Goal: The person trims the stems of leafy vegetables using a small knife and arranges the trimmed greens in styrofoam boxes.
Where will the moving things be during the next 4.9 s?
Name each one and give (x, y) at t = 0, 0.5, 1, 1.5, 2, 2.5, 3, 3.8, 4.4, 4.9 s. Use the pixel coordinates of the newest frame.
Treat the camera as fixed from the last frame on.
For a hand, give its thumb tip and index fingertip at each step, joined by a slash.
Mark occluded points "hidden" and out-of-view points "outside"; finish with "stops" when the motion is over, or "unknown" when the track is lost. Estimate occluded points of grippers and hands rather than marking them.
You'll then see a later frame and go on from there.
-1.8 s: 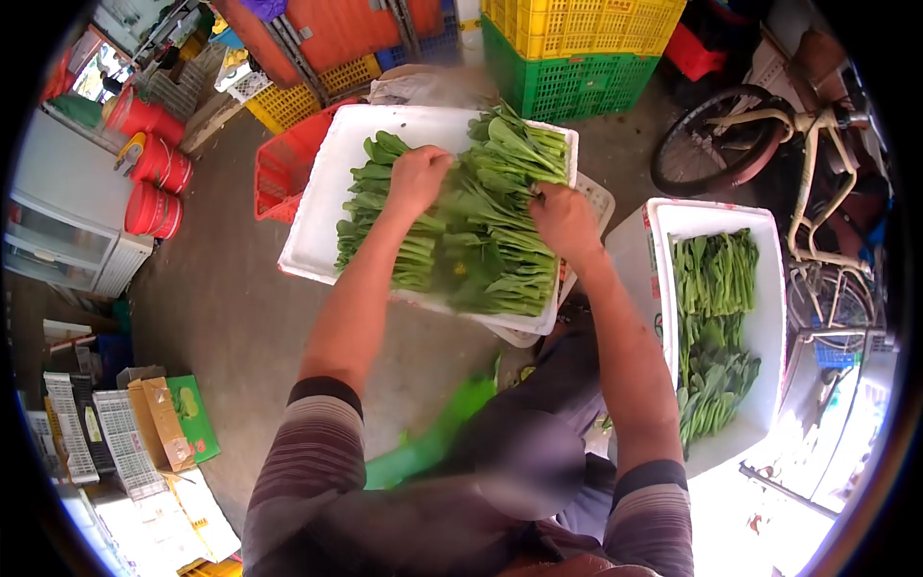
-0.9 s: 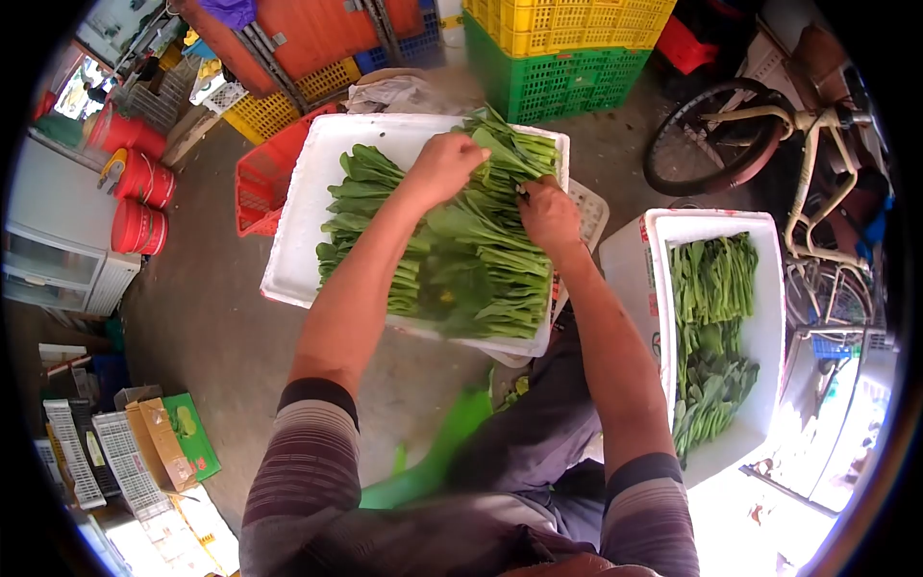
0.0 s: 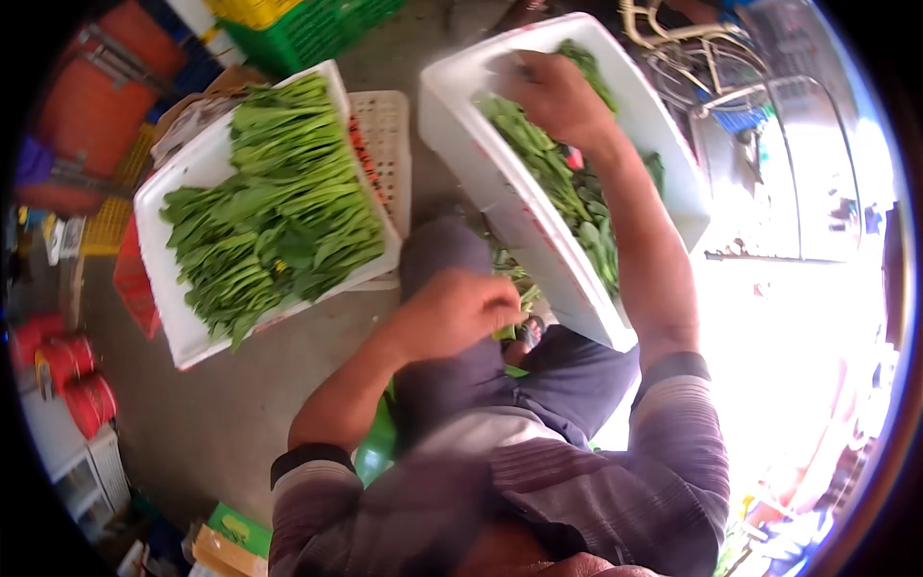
small black knife with red-tipped handle: (568, 150) hidden hidden hidden (626, 293) (590, 365) (582, 360) (607, 359) (597, 393) (618, 370)
bunch of leafy green stalks: hidden hidden hidden (530, 146) (598, 186) (594, 255) (577, 287) (589, 294) (570, 348) (542, 341)
left hand: (508, 313)/(504, 311) (565, 325)/(559, 305) (572, 288)/(572, 268) (570, 281)/(563, 266) (581, 233)/(577, 232) (568, 280)/(562, 277) (554, 317)/(546, 309) (528, 365)/(530, 349) (576, 348)/(577, 332) (529, 290)/(547, 293)
right hand: (496, 86)/(495, 77) (576, 201)/(580, 199) (576, 149)/(579, 149) (556, 168)/(560, 164) (597, 243)/(596, 243) (581, 311)/(574, 304) (573, 329)/(557, 325) (593, 331)/(581, 326) (589, 335)/(567, 353) (611, 342)/(595, 350)

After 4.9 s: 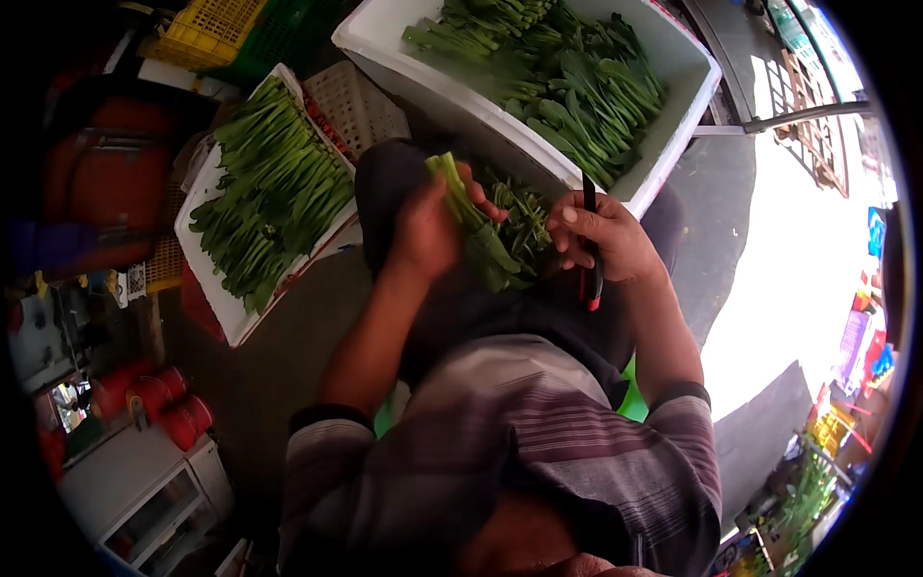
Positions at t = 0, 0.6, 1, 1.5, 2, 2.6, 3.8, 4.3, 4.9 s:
small black knife with red-tipped handle: (591, 245) (617, 123) (621, 146) (625, 175) (627, 205) (608, 251) (541, 73) (528, 63) (539, 104)
bunch of leafy green stalks: (476, 224) (439, 178) (437, 161) (440, 170) (440, 172) (414, 182) (424, 113) (423, 115) (511, 130)
left hand: (436, 171)/(466, 170) (405, 132)/(426, 125) (421, 136)/(436, 133) (446, 143)/(443, 142) (446, 132)/(447, 121) (406, 132)/(409, 123) (424, 88)/(424, 97) (431, 88)/(432, 93) (519, 114)/(517, 93)
right hand: (563, 208)/(554, 225) (555, 56)/(549, 61) (492, 73)/(498, 73) (509, 41)/(524, 43) (590, 177)/(585, 174) (591, 250)/(588, 230) (478, 60)/(486, 63) (475, 26)/(483, 24) (552, 120)/(545, 95)

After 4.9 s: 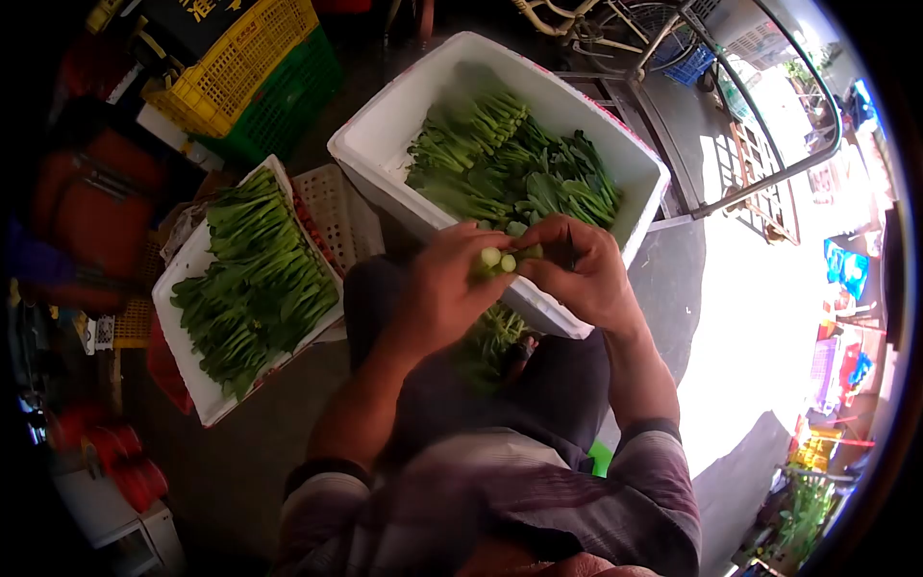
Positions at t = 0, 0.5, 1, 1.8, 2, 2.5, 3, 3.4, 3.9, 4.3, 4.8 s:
small black knife with red-tipped handle: (512, 236) (530, 321) (528, 321) (524, 325) hidden hidden hidden hidden hidden (550, 269) hidden
bunch of leafy green stalks: (495, 274) (496, 318) (497, 329) (492, 335) (488, 336) (455, 326) (447, 303) (444, 289) (441, 287) (445, 295) (455, 320)
left hand: (502, 261)/(501, 244) (509, 310)/(508, 295) (512, 323)/(505, 302) (507, 331)/(498, 315) (496, 329)/(490, 317) (452, 302)/(454, 294) (439, 269)/(445, 259) (452, 268)/(454, 270) (451, 267)/(451, 270) (456, 274)/(454, 274) (470, 307)/(465, 306)
right hand: (528, 267)/(523, 244) (535, 336)/(534, 291) (531, 340)/(523, 295) (527, 339)/(517, 308) (530, 335)/(522, 310) (500, 371)/(513, 381) (519, 247)/(521, 252) (462, 163)/(465, 160) (461, 160)/(466, 158) (513, 218)/(516, 214) (496, 346)/(489, 326)

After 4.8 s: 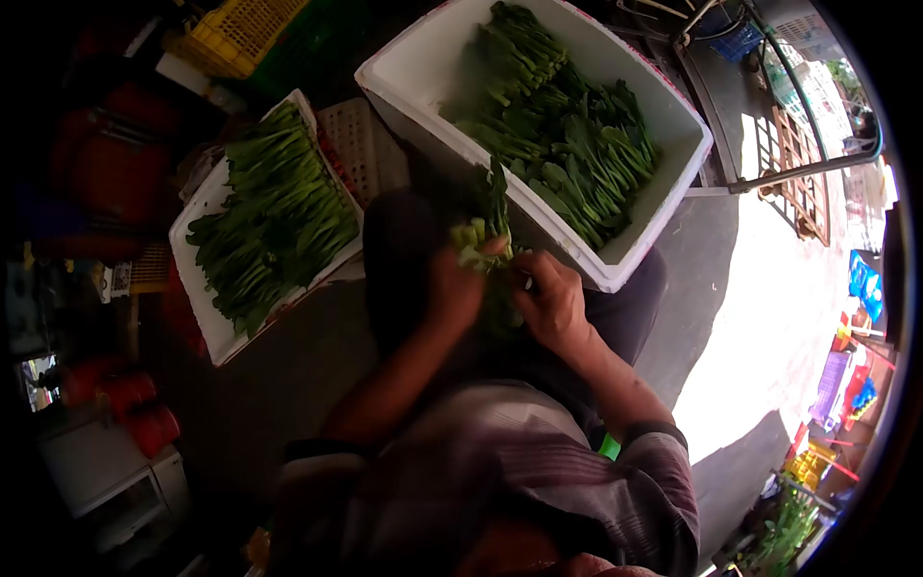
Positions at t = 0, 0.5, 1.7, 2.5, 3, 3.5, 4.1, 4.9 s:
small black knife with red-tipped handle: hidden hidden (540, 297) hidden hidden hidden (609, 249) (588, 261)
bunch of leafy green stalks: (480, 257) (472, 265) (486, 270) (466, 197) (465, 185) (473, 209) (519, 269) (515, 272)
left hand: (498, 244)/(492, 243) (474, 246)/(475, 233) (491, 263)/(490, 259) (480, 172)/(482, 173) (485, 167)/(485, 167) (493, 185)/(491, 182) (535, 265)/(537, 247) (529, 256)/(522, 250)
right hand: (522, 288)/(517, 266) (544, 312)/(539, 278) (523, 268)/(515, 273) (509, 99)/(517, 103) (502, 90)/(511, 93) (552, 168)/(557, 158) (582, 259)/(584, 237) (547, 230)/(557, 221)

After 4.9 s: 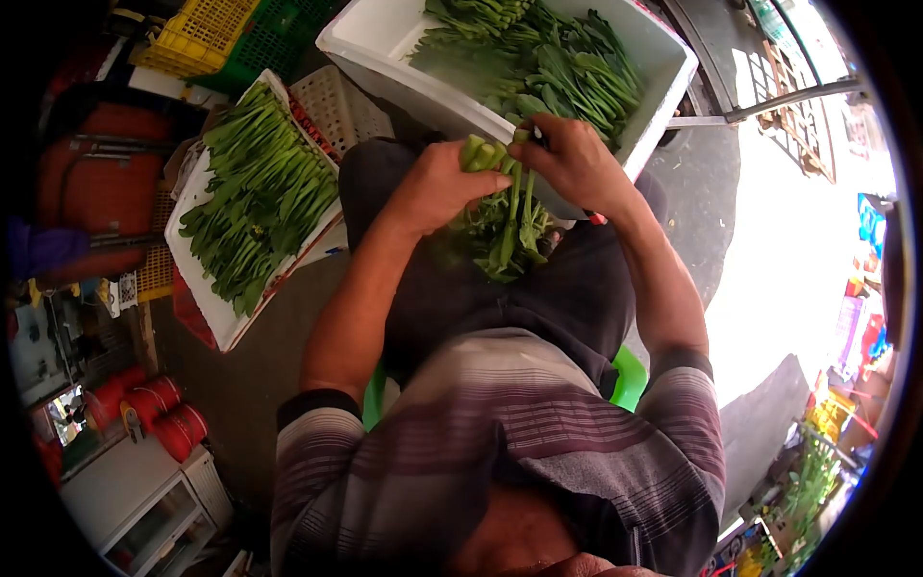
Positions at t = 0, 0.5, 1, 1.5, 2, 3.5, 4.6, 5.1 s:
small black knife with red-tipped handle: (568, 179) (580, 167) (573, 181) (521, 208) (563, 215) (517, 204) (549, 185) (532, 204)
bunch of leafy green stalks: (490, 199) (483, 216) (499, 194) (476, 191) (464, 194) (491, 223) (492, 215) (480, 227)
left hand: (503, 181)/(496, 176) (494, 201)/(491, 190) (515, 169)/(511, 166) (479, 145)/(481, 142) (450, 154)/(460, 144) (493, 212)/(499, 188) (502, 207)/(501, 199) (495, 229)/(497, 221)
right hand: (518, 150)/(529, 142) (530, 126)/(542, 120) (519, 150)/(522, 139) (504, 219)/(514, 208) (528, 190)/(520, 184) (522, 213)/(520, 180) (521, 198)/(523, 184) (522, 221)/(521, 198)

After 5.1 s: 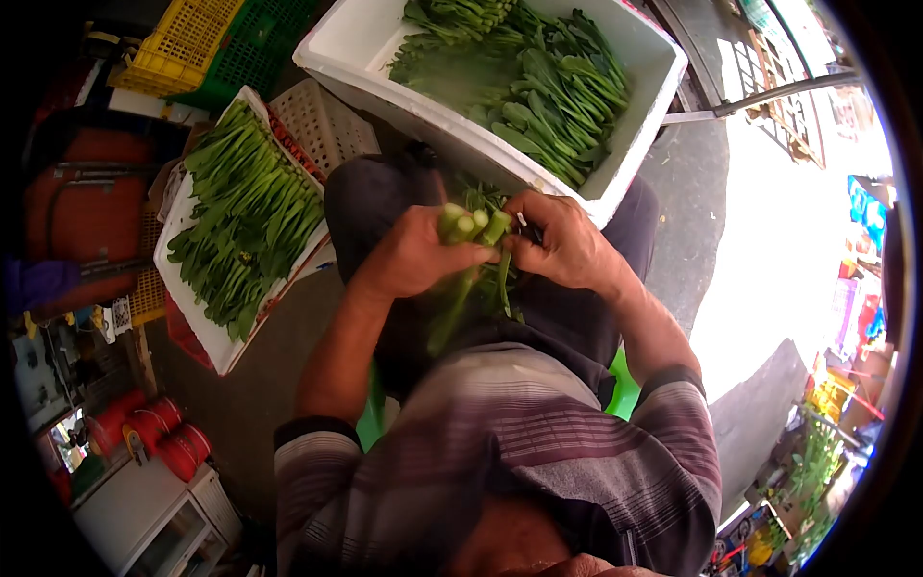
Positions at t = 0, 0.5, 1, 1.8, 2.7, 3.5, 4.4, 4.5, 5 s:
small black knife with red-tipped handle: (524, 226) (543, 211) (514, 224) (557, 207) hidden (543, 110) (524, 183) (522, 182) (531, 231)
bunch of leafy green stalks: (472, 252) (447, 226) (458, 225) (424, 203) (395, 137) (456, 163) (459, 217) (449, 223) (437, 222)
left hand: (487, 255)/(489, 245) (454, 194)/(459, 181) (456, 187)/(466, 174) (395, 159)/(409, 152) (401, 110)/(410, 120) (480, 151)/(484, 143) (474, 188)/(479, 180) (460, 193)/(468, 192) (426, 166)/(435, 167)
right hand: (514, 244)/(512, 220) (515, 217)/(512, 199) (490, 234)/(491, 220) (514, 201)/(520, 202) (478, 18)/(486, 12) (530, 131)/(516, 123) (504, 182)/(500, 171) (506, 179)/(501, 165) (498, 246)/(503, 227)

